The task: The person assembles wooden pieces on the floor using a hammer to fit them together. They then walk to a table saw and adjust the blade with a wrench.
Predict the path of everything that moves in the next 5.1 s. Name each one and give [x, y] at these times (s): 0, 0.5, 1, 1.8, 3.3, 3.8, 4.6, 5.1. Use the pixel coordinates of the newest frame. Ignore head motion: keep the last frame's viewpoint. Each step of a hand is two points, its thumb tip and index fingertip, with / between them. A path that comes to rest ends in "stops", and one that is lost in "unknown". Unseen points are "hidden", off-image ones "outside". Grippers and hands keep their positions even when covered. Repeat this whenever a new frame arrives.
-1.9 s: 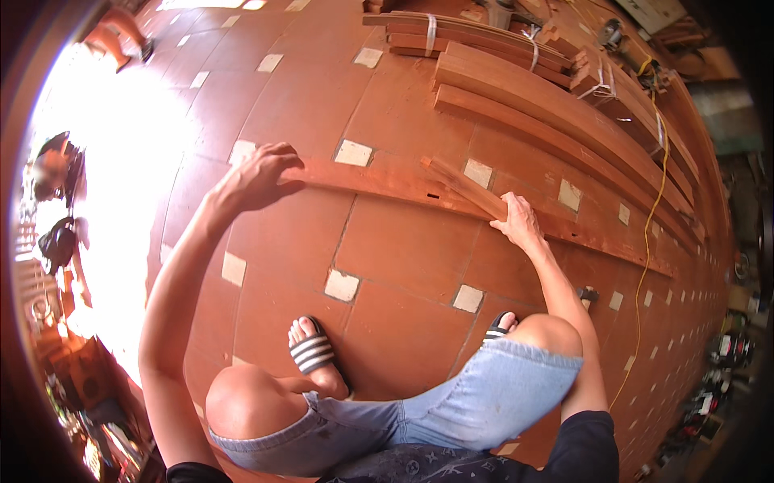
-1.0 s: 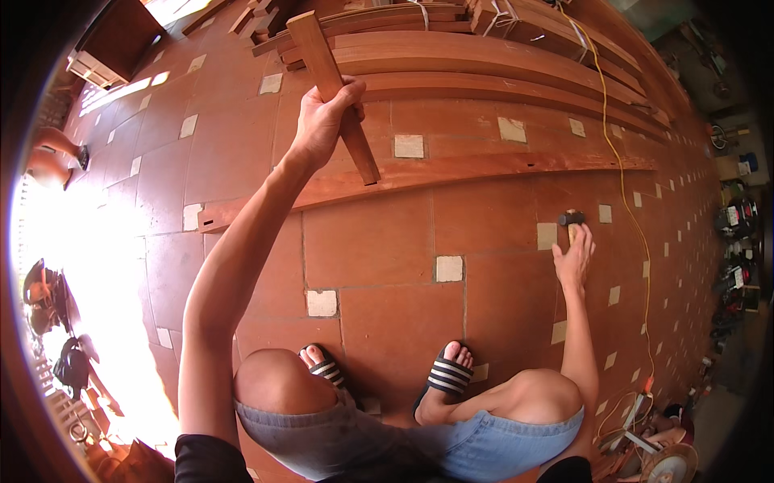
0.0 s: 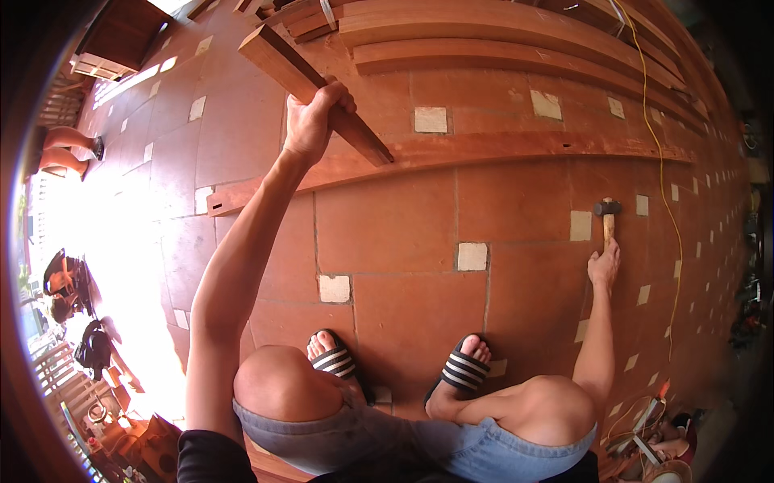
short wooden piece with tenon: [319, 97] [346, 99] [406, 152] [183, 205] [318, 190] [377, 122] [384, 137] [400, 173]
long wooden beam with mortise slots: [460, 150] [460, 150] [509, 144] [369, 167] [304, 203] [313, 199] stops
hammer with wooden handle: [608, 229] [606, 230] [578, 254] [576, 257] [578, 264] [575, 266] [583, 267] [645, 204]
left hand: [343, 86]/[343, 94] [385, 110]/[383, 117] [421, 169]/[419, 137] [200, 207]/[194, 193] [333, 209]/[325, 188] [406, 118]/[390, 130] [425, 137]/[420, 130] [463, 149]/[435, 161]
right hand: [599, 253]/[614, 238] [600, 254]/[617, 239] [563, 262]/[586, 253] [567, 267]/[588, 257] [567, 273]/[591, 257] [563, 277]/[586, 261] [572, 271]/[579, 267] [615, 174]/[629, 171]

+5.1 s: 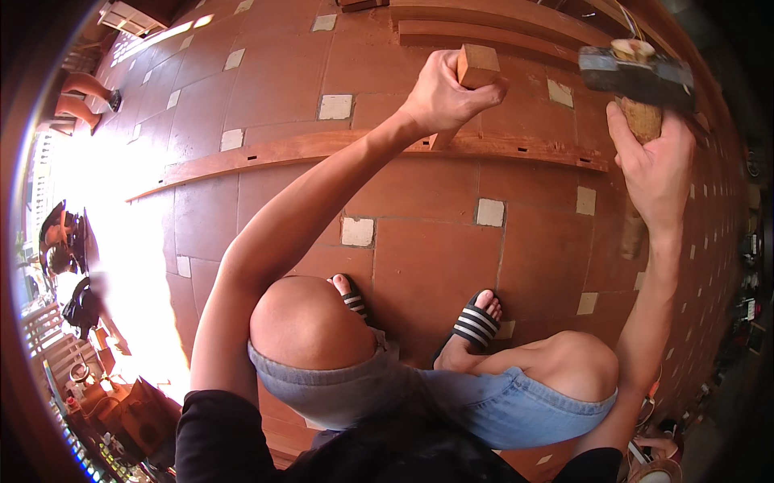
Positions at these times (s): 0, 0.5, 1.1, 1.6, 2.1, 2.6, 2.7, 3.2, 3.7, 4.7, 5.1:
short wooden piece with tenon: [462, 94] [474, 89] [476, 90] [473, 91] [473, 91] [463, 101] [463, 101] [463, 101] [463, 101] [461, 113] [454, 115]
long wooden beam with mortise slots: [345, 142] [345, 142] [345, 142] [345, 142] [345, 142] [347, 144] [346, 144] [348, 145] [374, 144] [325, 151] [323, 149]
hammer with wooden handle: [639, 115] [568, 39] [536, 64] [528, 61] [546, 53] [556, 94] [578, 130] [521, 238] [504, 230] [496, 210] [496, 210]
left hand: [507, 87]/[485, 94] [509, 95]/[496, 97] [506, 99]/[495, 98] [499, 100]/[484, 102] [499, 102]/[484, 103] [449, 141]/[443, 120] [438, 150]/[435, 130] [430, 152]/[429, 136] [430, 153]/[428, 141] [395, 160]/[387, 134] [398, 160]/[390, 134]
right hand: [617, 100]/[627, 104] [567, 47]/[569, 25] [547, 68]/[552, 51] [543, 81]/[538, 42] [544, 76]/[536, 37] [558, 115]/[555, 83] [576, 148]/[577, 121] [515, 241]/[521, 234] [493, 230]/[501, 224] [456, 104]/[467, 102] [459, 106]/[464, 100]

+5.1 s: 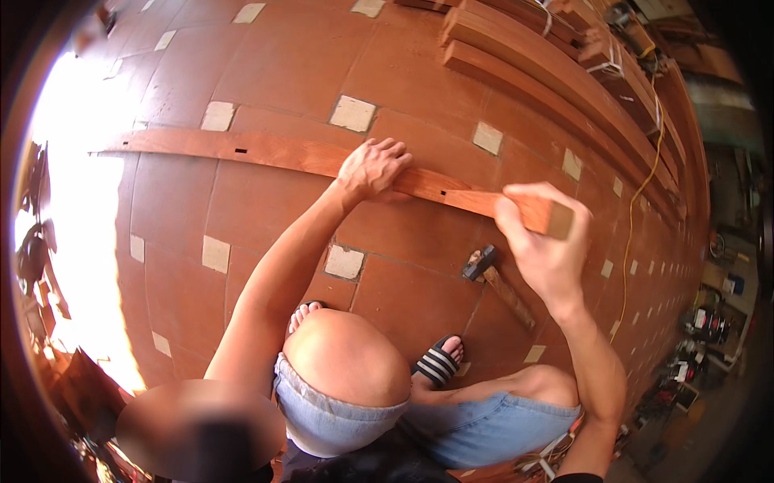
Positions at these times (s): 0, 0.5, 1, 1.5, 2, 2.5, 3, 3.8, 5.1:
short wooden piece with tenon: [508, 209] [504, 195] [528, 218] [420, 177] [681, 230] [590, 242] [575, 251] [538, 190] [523, 192]
long wooden beam with mortise slots: [322, 158] [323, 162] [329, 159] [324, 158] [325, 161] [243, 144] [290, 149] [306, 176] [306, 176]
hammer with wooden handle: [497, 283] [497, 283] [497, 283] [497, 283] [497, 283] [497, 283] [497, 283] [497, 283] [635, 251]
left hand: [400, 192]/[400, 162] [395, 190]/[395, 159] [402, 190]/[402, 160] [404, 188]/[402, 161] [387, 188]/[388, 157] [322, 170]/[324, 141] [218, 164]/[225, 132] [526, 216]/[529, 195] [514, 207]/[517, 194]
right hand: [517, 201]/[522, 194] [506, 191]/[516, 189] [580, 226]/[576, 220] [415, 181]/[449, 171] [722, 298]/[720, 282] [642, 273]/[641, 264] [608, 252]/[606, 249] [519, 258]/[540, 234] [614, 243]/[634, 220]

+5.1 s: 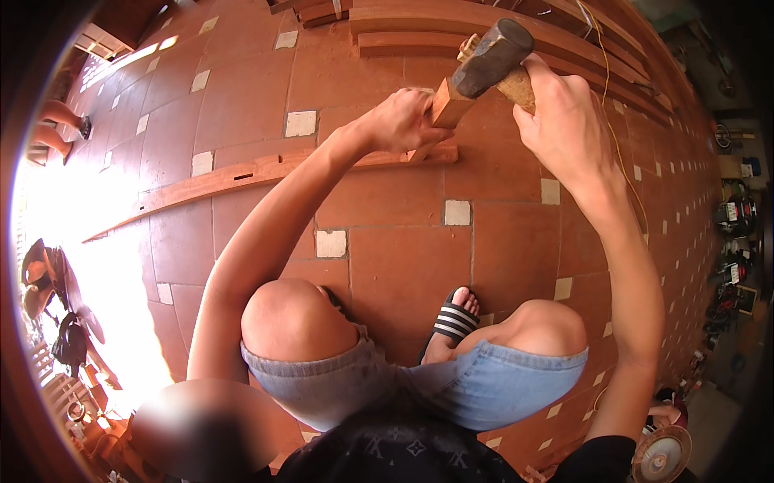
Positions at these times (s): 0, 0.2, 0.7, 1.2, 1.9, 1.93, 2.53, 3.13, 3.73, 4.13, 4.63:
short wooden piece with tenon: [443, 115] [441, 114] [442, 120] [442, 120] [417, 148] [427, 135] [483, 139] [502, 168] [510, 193] [508, 186] [524, 195]
long wooden beam with mortise slots: [264, 169] [264, 169] [264, 169] [265, 164] [257, 177] [255, 178] [258, 169] [269, 168] [294, 174] [369, 121] [437, 84]
hammer with wooden handle: [510, 80] [552, 62] [534, 168] [471, 218] [481, 234] stops
left hand: [440, 131]/[438, 119] [438, 131]/[435, 120] [415, 155]/[413, 138] [407, 165]/[408, 141] [340, 180]/[324, 156] [339, 181]/[323, 157] [335, 175]/[326, 150] [250, 194]/[241, 153] [212, 202]/[211, 174] [337, 138]/[336, 116] [411, 133]/[419, 117]
right hand: [521, 101]/[525, 71] [528, 83]/[540, 57] [515, 165]/[521, 160] [463, 221]/[471, 206] [420, 116]/[430, 120] [411, 116]/[422, 120] [523, 121]/[519, 125] [531, 166]/[524, 178] [532, 178]/[521, 184] [533, 174]/[521, 183] [537, 164]/[532, 175]

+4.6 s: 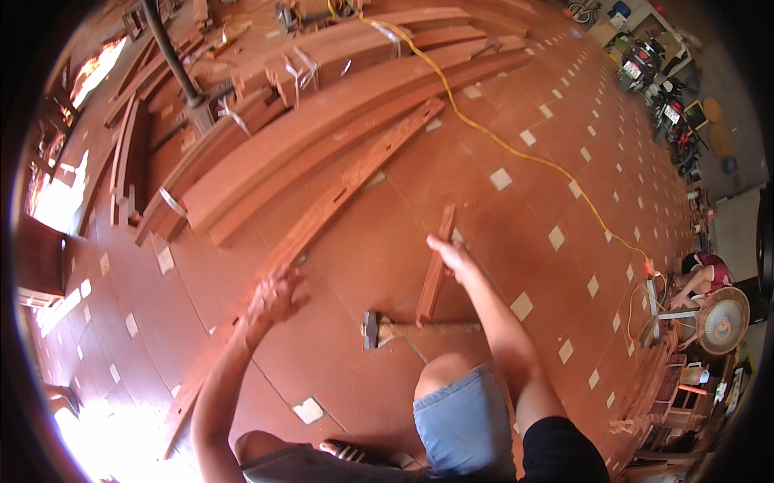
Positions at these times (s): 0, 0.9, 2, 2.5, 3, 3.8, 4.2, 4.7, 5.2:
short wooden piece with tenon: [437, 266] [403, 395] [493, 51] [427, 23] outside outside outside outside outside
long wooden beam with mortise slots: [296, 242] [318, 237] stops
left hand: [305, 297]/[302, 278] outside [564, 43]/[589, 73] outside/[491, 4] outside outside outside outside outside
right hand: [428, 236]/[432, 245] [682, 327]/[675, 353] [598, 8]/[604, 16] outside outside unknown

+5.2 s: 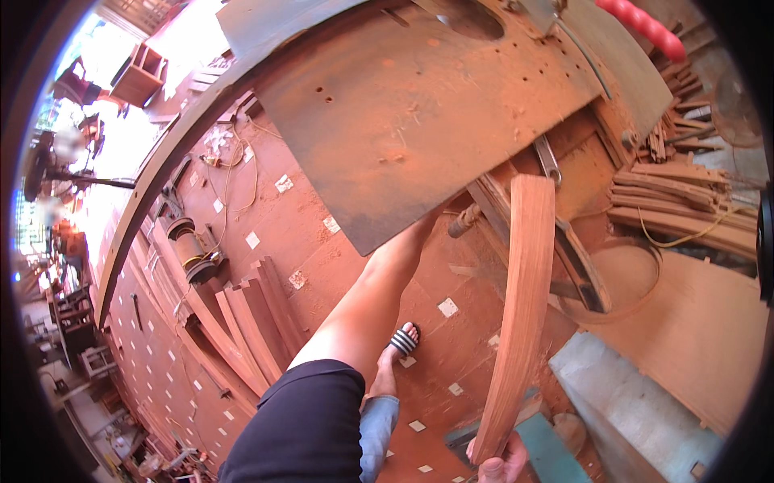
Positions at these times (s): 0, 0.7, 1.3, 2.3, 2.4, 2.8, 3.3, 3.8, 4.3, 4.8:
short wooden piece with tenon: [522, 314] [488, 164] [493, 166] [611, 49] [611, 49] [611, 49] [611, 49] hidden hidden hidden
table saw cabinet door: hidden [281, 131] [211, 85] stops
left hand: [410, 218]/[412, 212] [294, 240]/[283, 238] [216, 267]/[219, 269] [254, 397]/[253, 392] [254, 406]/[255, 401] [227, 412]/[228, 408] [227, 425]/[232, 424] [205, 412]/[211, 412] [133, 356]/[137, 355] [104, 258]/[107, 255]
right hand: [493, 461]/[482, 436] [498, 344]/[475, 320] [481, 385]/[465, 353] [663, 122]/[659, 129] [683, 118]/[683, 125] outside [85, 214]/[84, 202] [74, 230]/[73, 217] [105, 247]/[111, 229] [176, 203]/[177, 207]

